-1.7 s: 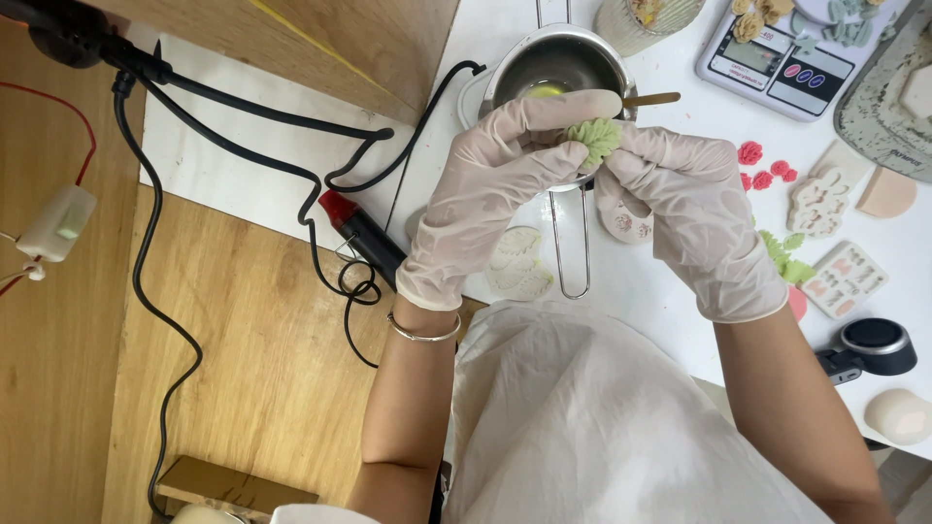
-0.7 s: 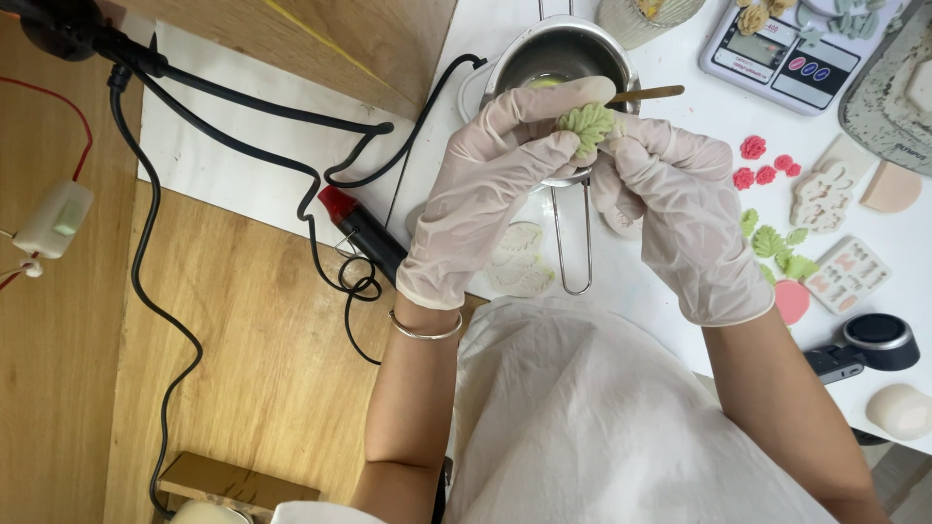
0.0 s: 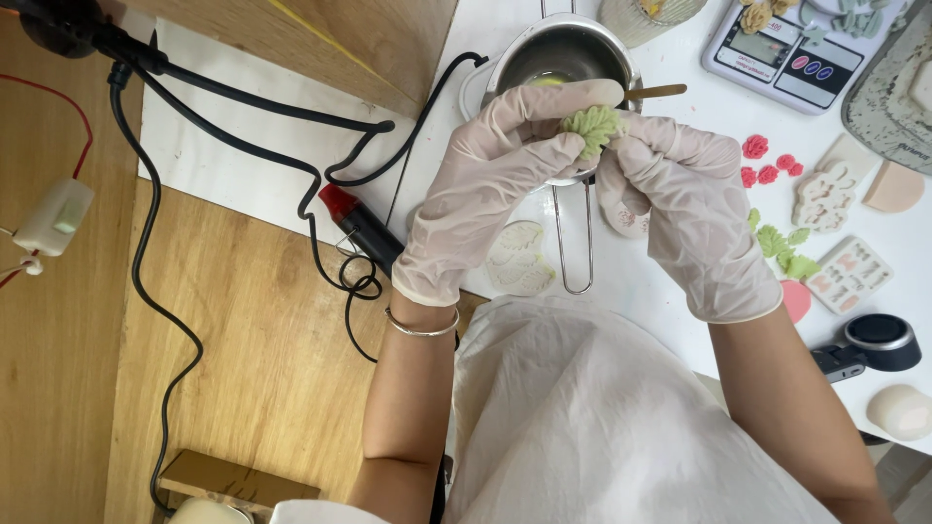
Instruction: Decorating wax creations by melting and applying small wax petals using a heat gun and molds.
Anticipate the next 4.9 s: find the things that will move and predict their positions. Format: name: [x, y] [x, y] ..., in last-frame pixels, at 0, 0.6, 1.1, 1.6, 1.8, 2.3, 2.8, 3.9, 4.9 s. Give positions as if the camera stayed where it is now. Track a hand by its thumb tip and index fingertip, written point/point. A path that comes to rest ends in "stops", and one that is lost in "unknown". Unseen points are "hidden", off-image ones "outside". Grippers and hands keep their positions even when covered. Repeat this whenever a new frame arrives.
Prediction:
green serrated wax leaf: [591, 130] [576, 132] [592, 143] [601, 177] [608, 184] [614, 177] [608, 178] [599, 163] [595, 153]
left hand: [576, 146]/[592, 102] [569, 151]/[572, 84] [578, 156]/[580, 74] [594, 189]/[620, 99] [597, 195]/[626, 108] [603, 193]/[636, 109] [603, 192]/[633, 103] [597, 177]/[635, 93] [599, 181]/[622, 64]
right hand: [625, 145]/[603, 131] [611, 144]/[598, 138] [635, 151]/[616, 127] [642, 193]/[636, 163] [645, 194]/[643, 168] [642, 193]/[643, 164] [642, 185]/[641, 167] [629, 161]/[617, 165] [634, 173]/[626, 145]

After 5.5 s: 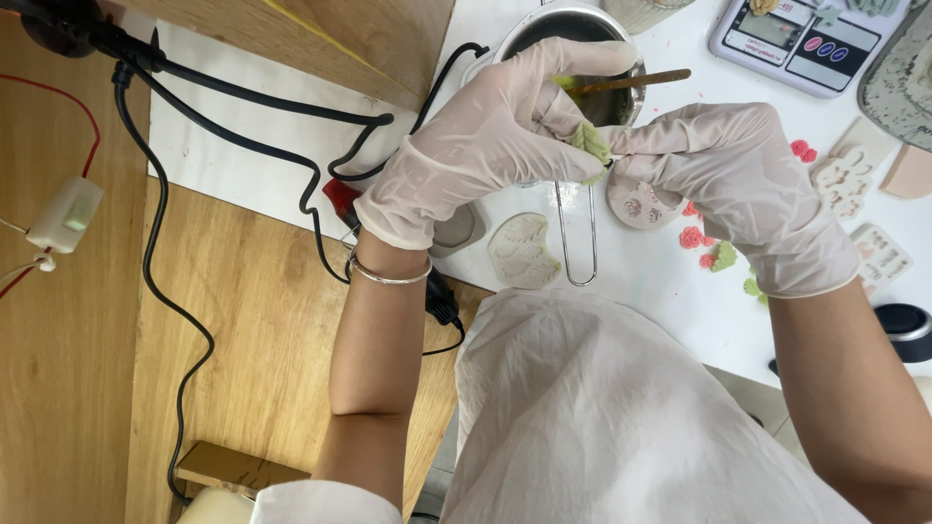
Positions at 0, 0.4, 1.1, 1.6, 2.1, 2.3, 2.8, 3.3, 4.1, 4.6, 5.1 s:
green serrated wax leaf: [590, 143] [590, 139] [594, 137] [592, 145] [597, 153] [596, 153] [593, 154] [591, 145] [598, 158] [595, 161] [578, 141]
left hand: [596, 176]/[625, 60] [599, 169]/[625, 59] [602, 164]/[629, 54] [601, 180]/[632, 61] [603, 189]/[638, 74] [601, 190]/[638, 74] [600, 194]/[637, 74] [605, 180]/[636, 69] [604, 189]/[645, 75] [605, 195]/[651, 81] [582, 183]/[618, 104]
right hand: [631, 171]/[625, 146] [622, 158]/[620, 134] [630, 151]/[621, 145] [628, 160]/[621, 146] [632, 164]/[620, 154] [634, 169]/[621, 157] [627, 169]/[625, 151] [623, 147]/[615, 129] [622, 157]/[615, 142] [623, 159]/[611, 147] [622, 139]/[621, 147]

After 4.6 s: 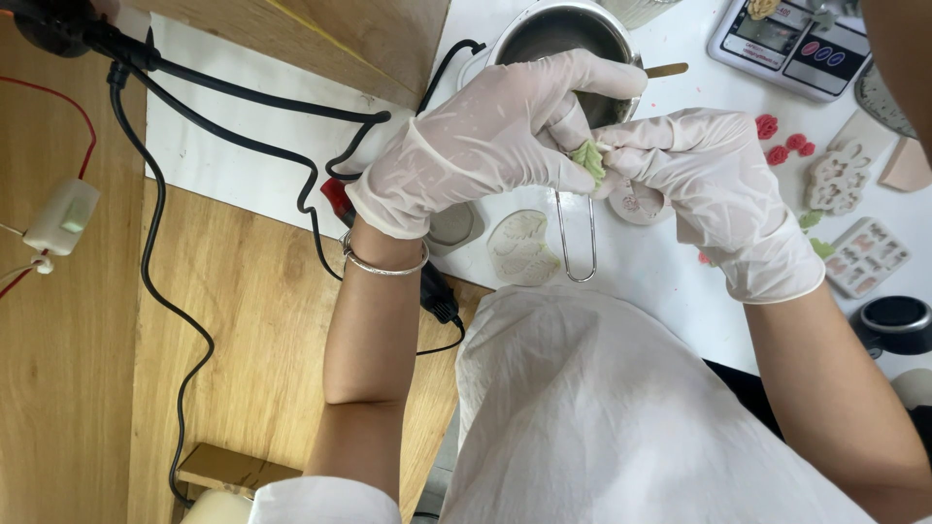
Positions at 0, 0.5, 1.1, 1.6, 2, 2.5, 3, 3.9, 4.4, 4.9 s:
green serrated wax leaf: [588, 159] [583, 134] [565, 139] [597, 146] [611, 154] [605, 176] [632, 219] [724, 303] [768, 325] [768, 325]
orange-handled sculpting tool: hidden [629, 134] [682, 164] [674, 193] [667, 222] hidden hidden hidden hidden hidden
left hand: [599, 193]/[643, 76] [576, 180]/[610, 100] [540, 173]/[535, 92] [574, 174]/[573, 91] [581, 160]/[588, 88] [582, 177]/[578, 100] [567, 190]/[570, 107] [692, 289]/[703, 276] [691, 309]/[688, 287] [634, 319]/[626, 300]
right hand: [617, 155]/[605, 143] [616, 135]/[616, 143] [603, 122]/[608, 132] [598, 140]/[585, 128] [642, 146]/[622, 147] [637, 148]/[618, 158] [595, 166]/[608, 176] [821, 315]/[812, 311] [795, 272]/[798, 263] [836, 323]/[848, 299]

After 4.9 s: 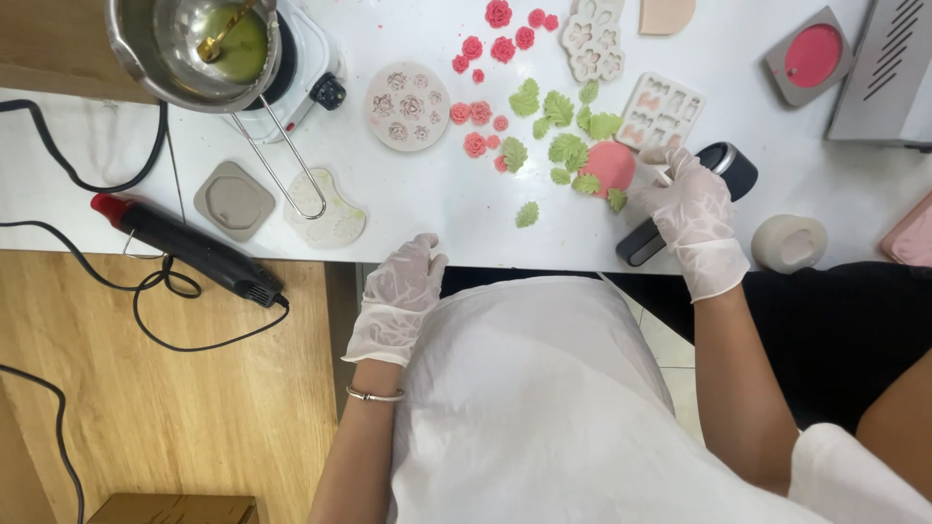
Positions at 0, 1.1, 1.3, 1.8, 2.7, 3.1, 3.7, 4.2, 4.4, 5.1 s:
orange-handled sculpting tool: hidden [659, 186] [639, 183] [595, 163] [609, 208] [619, 179] [632, 141] [603, 186] [586, 213] [286, 165]
broad green wax leaf: [513, 153] [513, 153] [513, 153] [513, 153] [513, 153] [513, 153] [526, 150] [529, 175] [531, 190] [202, 77]
left hand: [440, 257]/[430, 240] [454, 264]/[441, 245] [454, 264]/[441, 244] [456, 268]/[444, 248] [501, 219]/[493, 195] [546, 173]/[512, 145] [536, 169]/[502, 153] [550, 175]/[533, 171] [520, 211]/[506, 197] [167, 84]/[190, 68]
right hand: [639, 188]/[649, 159] [633, 184]/[639, 170] [616, 184]/[621, 169] [585, 163]/[586, 132] [593, 167]/[579, 153] [584, 169]/[584, 149] [599, 142]/[600, 130] [603, 144]/[591, 145] [548, 148]/[528, 152] [233, 54]/[227, 67]

